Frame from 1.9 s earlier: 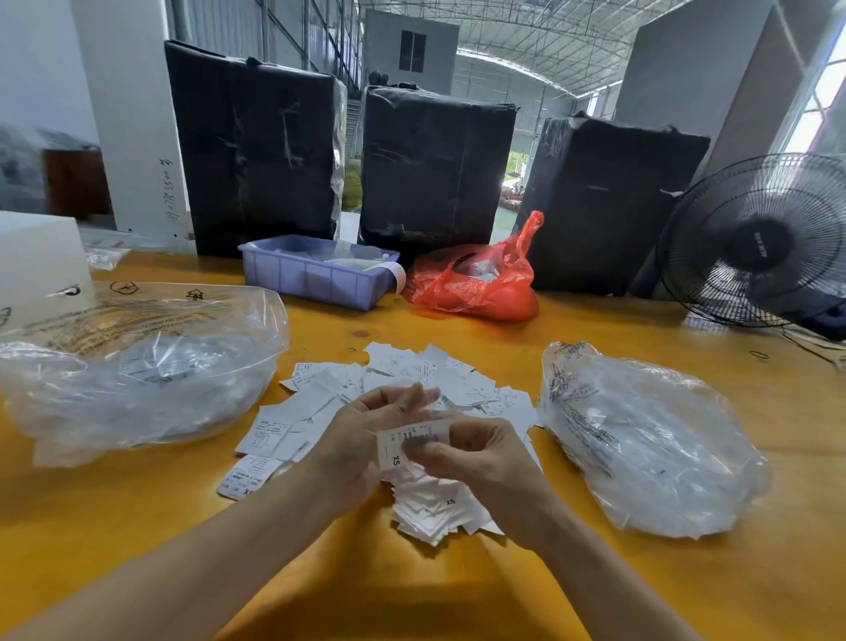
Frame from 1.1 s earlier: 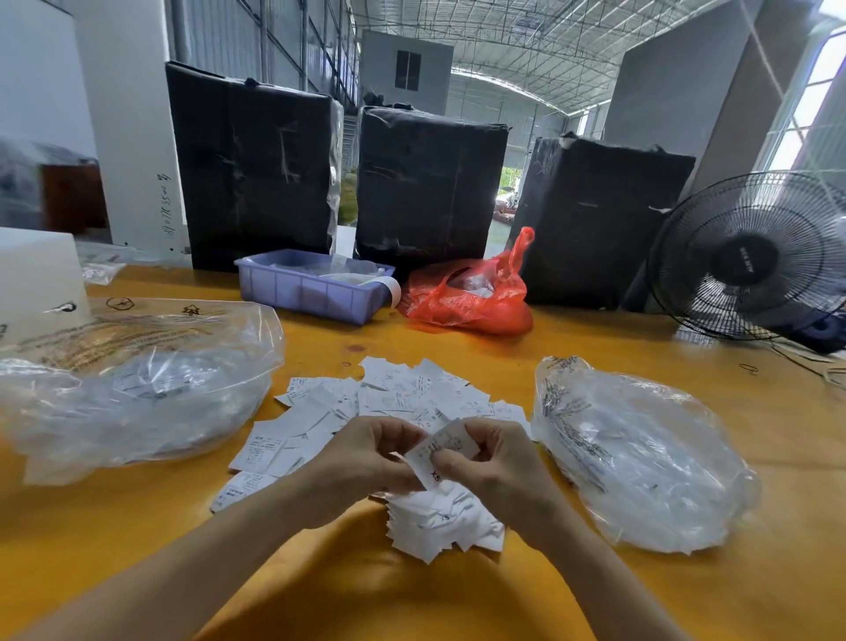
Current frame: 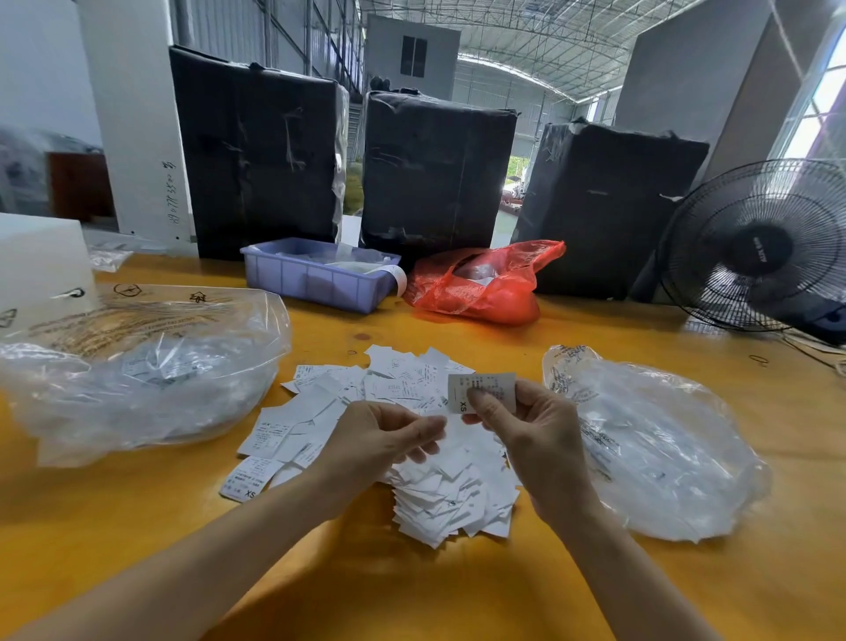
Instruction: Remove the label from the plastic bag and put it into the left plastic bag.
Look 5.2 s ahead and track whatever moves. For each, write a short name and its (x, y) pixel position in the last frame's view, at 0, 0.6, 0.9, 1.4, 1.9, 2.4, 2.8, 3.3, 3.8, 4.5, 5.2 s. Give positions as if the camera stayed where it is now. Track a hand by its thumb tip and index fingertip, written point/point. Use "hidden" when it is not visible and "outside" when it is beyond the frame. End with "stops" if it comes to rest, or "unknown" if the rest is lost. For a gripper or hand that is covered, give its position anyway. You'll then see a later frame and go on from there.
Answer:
small white XS label: (481, 393) (473, 404) (486, 388) (478, 397) (467, 412) (480, 399) (483, 394) (472, 403) (456, 427) (477, 405) (481, 406)
left hand: (447, 422)/(447, 437) (435, 408)/(442, 428) (440, 416)/(446, 431) (443, 423)/(447, 432) (434, 414)/(436, 419) (442, 422)/(441, 425) (442, 422)/(440, 426) (446, 426)/(444, 429) (436, 418)/(437, 419) (442, 421)/(440, 428) (441, 416)/(445, 424)
right hand: (468, 393)/(466, 385) (462, 403)/(457, 397) (478, 385)/(473, 380) (468, 392)/(464, 391) (453, 413)/(449, 409) (464, 398)/(464, 393) (467, 395)/(469, 391) (457, 405)/(458, 399) (444, 430)/(447, 438) (460, 406)/(465, 407) (462, 406)/(465, 407)

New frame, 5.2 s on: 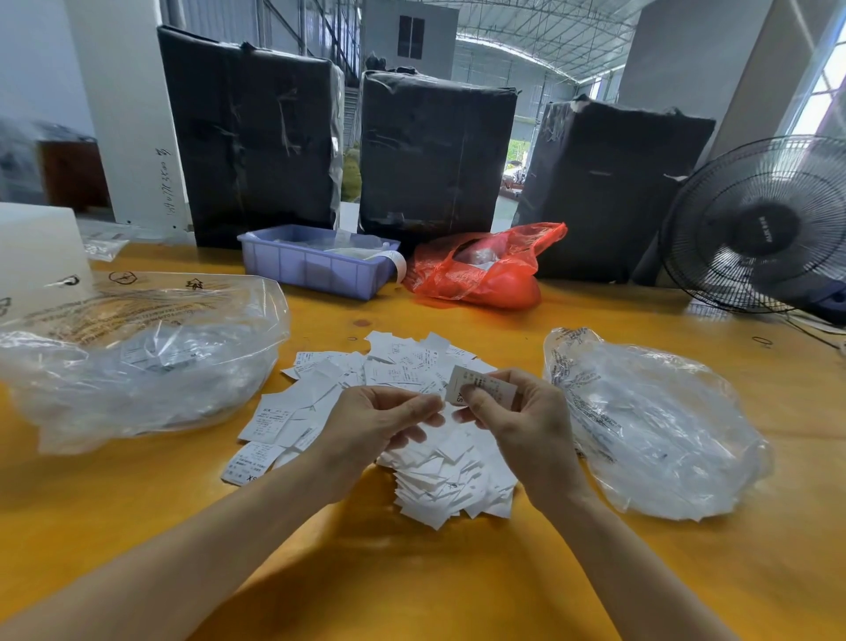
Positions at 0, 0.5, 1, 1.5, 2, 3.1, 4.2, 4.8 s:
small white XS label: (481, 389) (473, 398) (438, 431) (419, 418) (426, 426) hidden hidden hidden
small clear plastic sleeve: hidden hidden (431, 435) (418, 419) (425, 426) hidden hidden hidden
left hand: (441, 399)/(445, 407) (438, 398)/(444, 404) (441, 412)/(443, 415) (427, 380)/(430, 383) (427, 386)/(427, 396) (193, 299)/(196, 311) (422, 434)/(428, 428) (465, 410)/(465, 415)
right hand: (462, 389)/(465, 390) (454, 399)/(456, 399) (438, 426)/(449, 398) (407, 433)/(402, 403) (428, 416)/(430, 399) (645, 395)/(631, 385) (627, 395)/(632, 417) (455, 386)/(438, 400)

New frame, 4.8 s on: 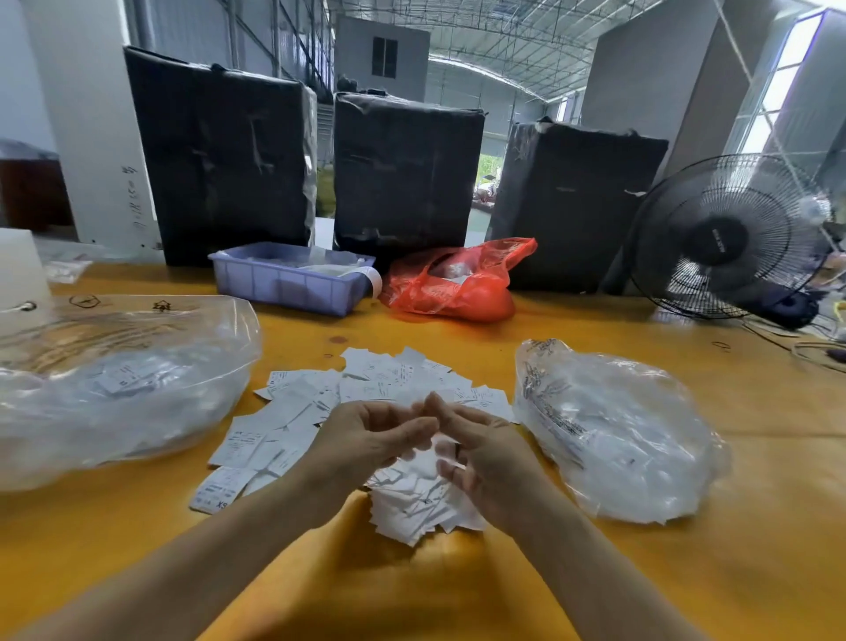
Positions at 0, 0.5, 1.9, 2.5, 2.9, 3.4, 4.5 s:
small white XS label: hidden hidden (443, 424) (456, 394) (464, 398) (433, 426) (461, 399)
small clear plastic sleeve: (436, 439) (405, 406) hidden hidden hidden (408, 420) hidden
left hand: (436, 424)/(437, 430) (392, 393)/(394, 395) (386, 392)/(399, 412) (421, 429)/(426, 438) (395, 398)/(399, 403) (408, 430)/(387, 405) (409, 437)/(411, 433)
right hand: (425, 402)/(410, 416) (415, 410)/(418, 401) (430, 426)/(448, 451) (443, 398)/(442, 390) (450, 399)/(451, 370) (419, 416)/(416, 421) (442, 402)/(454, 376)

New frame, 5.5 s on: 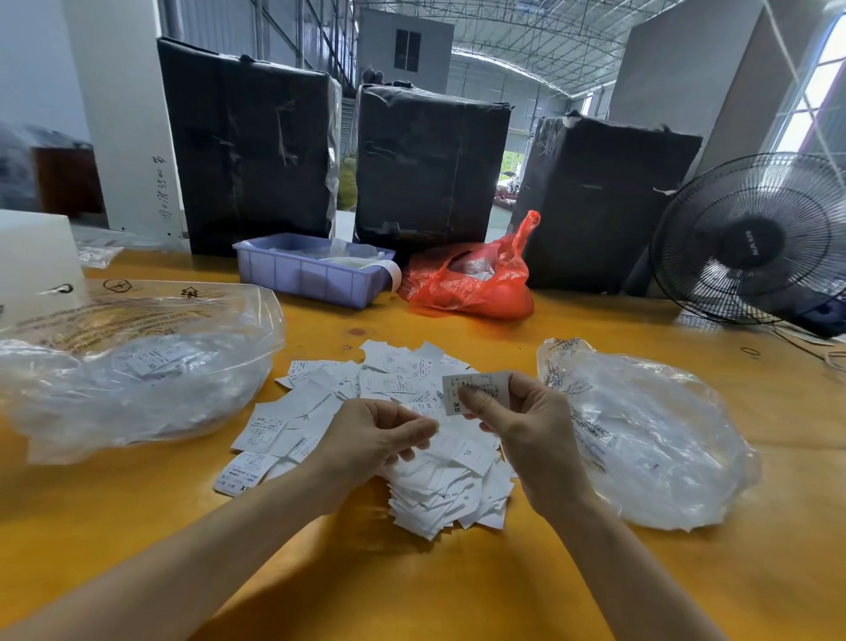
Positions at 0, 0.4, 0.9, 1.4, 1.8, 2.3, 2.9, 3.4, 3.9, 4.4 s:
small white XS label: (476, 393) (464, 406) (454, 428) (424, 452) (420, 419) (403, 434) hidden hidden hidden hidden
small clear plastic sleeve: hidden hidden (421, 444) (420, 454) (419, 420) (403, 434) hidden hidden hidden hidden
left hand: (436, 426)/(434, 435) (439, 424)/(439, 435) (432, 407)/(432, 435) (438, 414)/(440, 430) (415, 383)/(422, 396) (411, 380)/(422, 389) (265, 309)/(260, 308) (157, 325)/(122, 292) (425, 447)/(435, 431) (434, 468)/(446, 460)
right hand: (458, 391)/(463, 385) (447, 407)/(449, 398) (437, 432)/(438, 429) (419, 443)/(414, 428) (417, 428)/(424, 374) (416, 426)/(419, 409) (453, 410)/(450, 396) (569, 378)/(564, 364) (625, 426)/(634, 432) (625, 408)/(618, 418)

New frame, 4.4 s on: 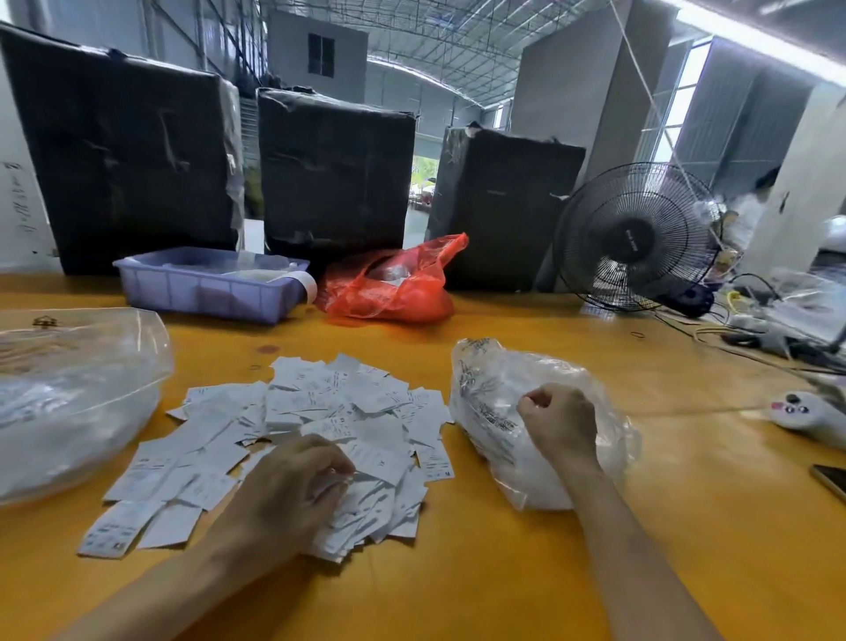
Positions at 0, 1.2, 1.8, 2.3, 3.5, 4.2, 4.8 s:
white XL label: hidden hidden hidden (386, 438) (378, 428) (369, 437) (367, 438)
small clear plastic sleeve: hidden (320, 450) (340, 432) hidden hidden hidden hidden
left hand: (346, 485)/(357, 475) (334, 431)/(321, 437) (320, 426)/(308, 422) (312, 421)/(308, 427) (338, 438)/(342, 448) (347, 450)/(351, 461) (348, 455)/(348, 457)
right hand: (529, 399)/(524, 409) (317, 465)/(322, 467) (360, 439)/(370, 437) (390, 439)/(393, 434) (372, 399)/(368, 405) (362, 412)/(366, 415) (362, 414)/(364, 419)

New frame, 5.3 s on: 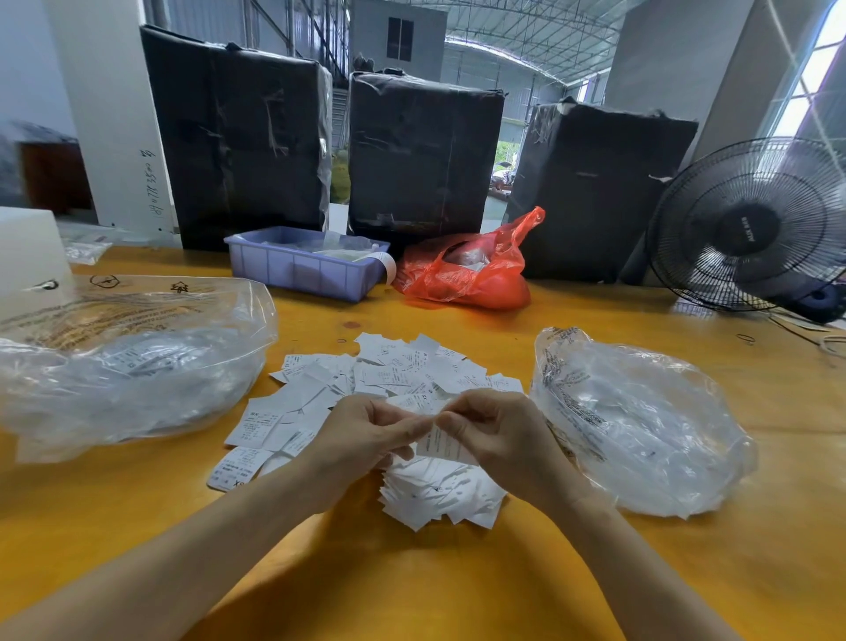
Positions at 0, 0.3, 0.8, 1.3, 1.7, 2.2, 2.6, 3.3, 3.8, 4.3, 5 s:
white XL label: (448, 440) (453, 424) (423, 418) (417, 429) (421, 425) (415, 432) (417, 444) (439, 437) (480, 383) (476, 390) (470, 387)
left hand: (437, 421)/(438, 430) (434, 414)/(434, 424) (421, 384)/(431, 422) (417, 378)/(437, 414) (421, 388)/(436, 417) (420, 410)/(421, 416) (427, 424)/(429, 430) (435, 431)/(427, 437) (431, 421)/(427, 434) (435, 417)/(436, 432) (438, 411)/(445, 428)
right hand: (436, 416)/(435, 420) (440, 412)/(446, 383) (429, 410)/(444, 365) (426, 428)/(426, 378) (439, 413)/(435, 391) (444, 397)/(444, 397) (439, 419)/(435, 426) (443, 416)/(437, 409) (471, 401)/(470, 394) (453, 397)/(458, 388) (451, 390)/(457, 384)

